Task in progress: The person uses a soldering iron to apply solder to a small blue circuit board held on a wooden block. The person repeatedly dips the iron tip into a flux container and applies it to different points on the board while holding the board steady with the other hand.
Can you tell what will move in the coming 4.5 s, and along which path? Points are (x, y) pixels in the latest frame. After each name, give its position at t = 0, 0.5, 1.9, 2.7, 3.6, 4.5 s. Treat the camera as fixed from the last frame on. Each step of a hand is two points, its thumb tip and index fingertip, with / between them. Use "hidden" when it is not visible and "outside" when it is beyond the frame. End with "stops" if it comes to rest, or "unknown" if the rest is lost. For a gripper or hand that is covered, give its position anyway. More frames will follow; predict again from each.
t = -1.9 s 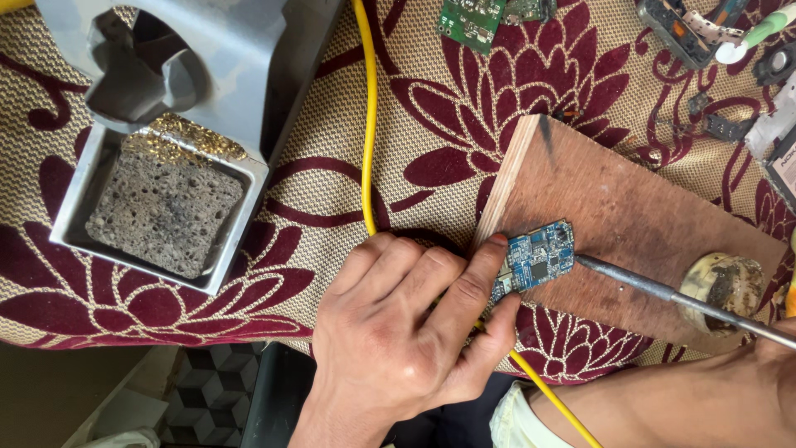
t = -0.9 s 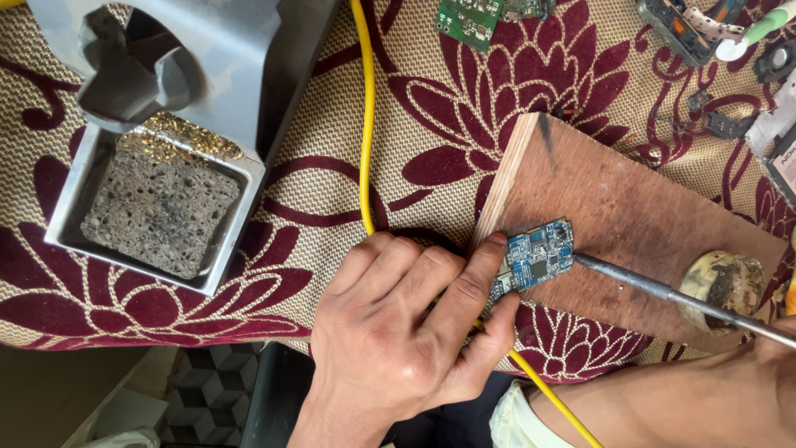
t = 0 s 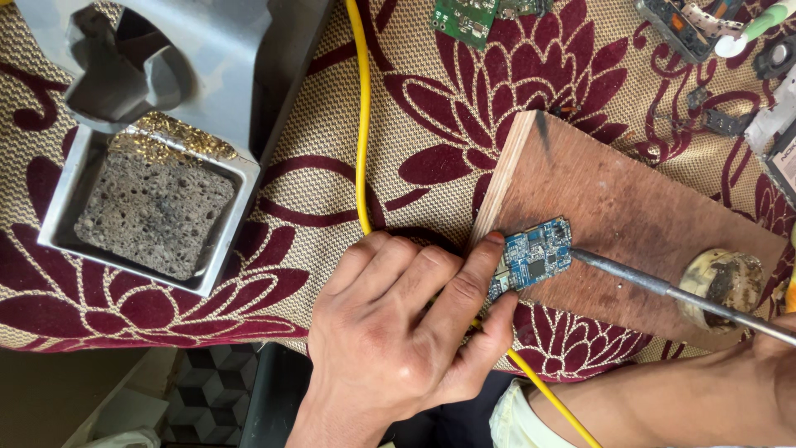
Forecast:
yellow-handled soldering iron: (709, 306) (708, 306) (706, 308) (706, 311) outside outside
small blue circuit board: (530, 256) (529, 255) (530, 257) (531, 257) (554, 292) (530, 277)
left hand: (500, 294)/(492, 240) (500, 293)/(493, 240) (500, 295)/(494, 241) (502, 295)/(494, 241) (516, 329)/(509, 260) (509, 312)/(489, 246)
right hand: outside/(792, 331) outside/(789, 330) outside (793, 326)/(779, 332) outside outside

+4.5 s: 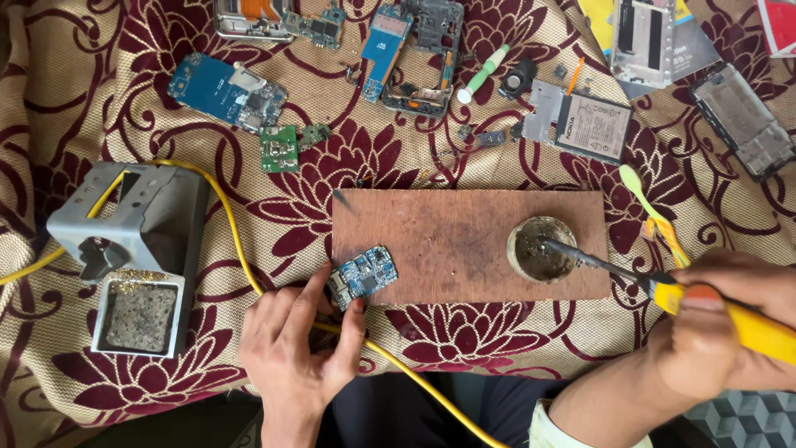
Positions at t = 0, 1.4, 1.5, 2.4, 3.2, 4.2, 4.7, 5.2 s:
yellow-handled soldering iron: (665, 290) (568, 298) (556, 295) (564, 294) (556, 289) (532, 280) (594, 287) (612, 291)
right hand: (688, 278)/(697, 253) (643, 308)/(618, 286) (606, 288)/(601, 279) (594, 262)/(604, 263) (589, 262)/(599, 252) (546, 263)/(554, 243) (634, 280)/(612, 278) (663, 291)/(667, 312)

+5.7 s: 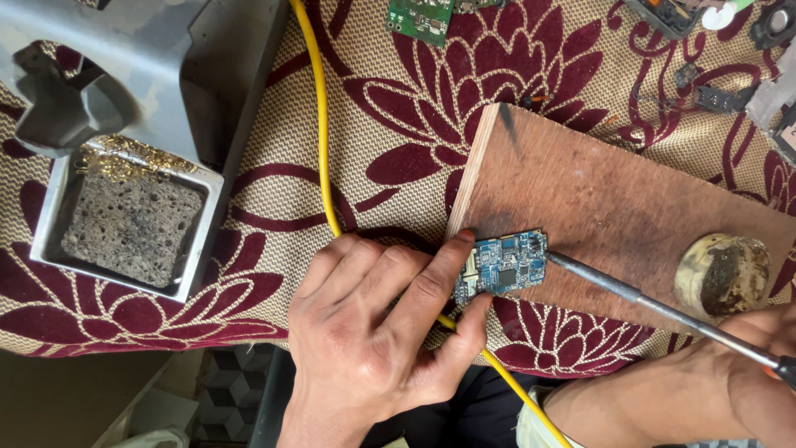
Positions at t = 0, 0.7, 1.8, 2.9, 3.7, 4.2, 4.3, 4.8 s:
right hand: (782, 384)/(754, 322) (795, 356)/(762, 319) outside/(765, 318) (789, 348)/(754, 312) (780, 345)/(746, 309) (769, 345)/(737, 312) stops

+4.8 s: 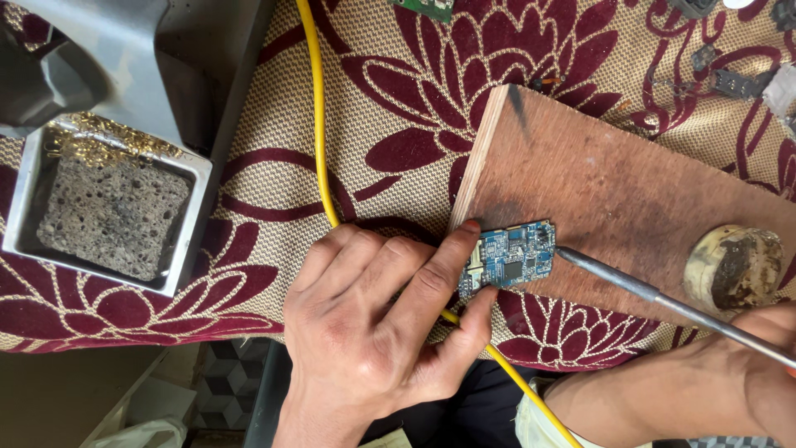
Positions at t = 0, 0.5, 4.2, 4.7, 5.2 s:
yellow-handled soldering iron: (716, 325) (748, 340) hidden hidden hidden

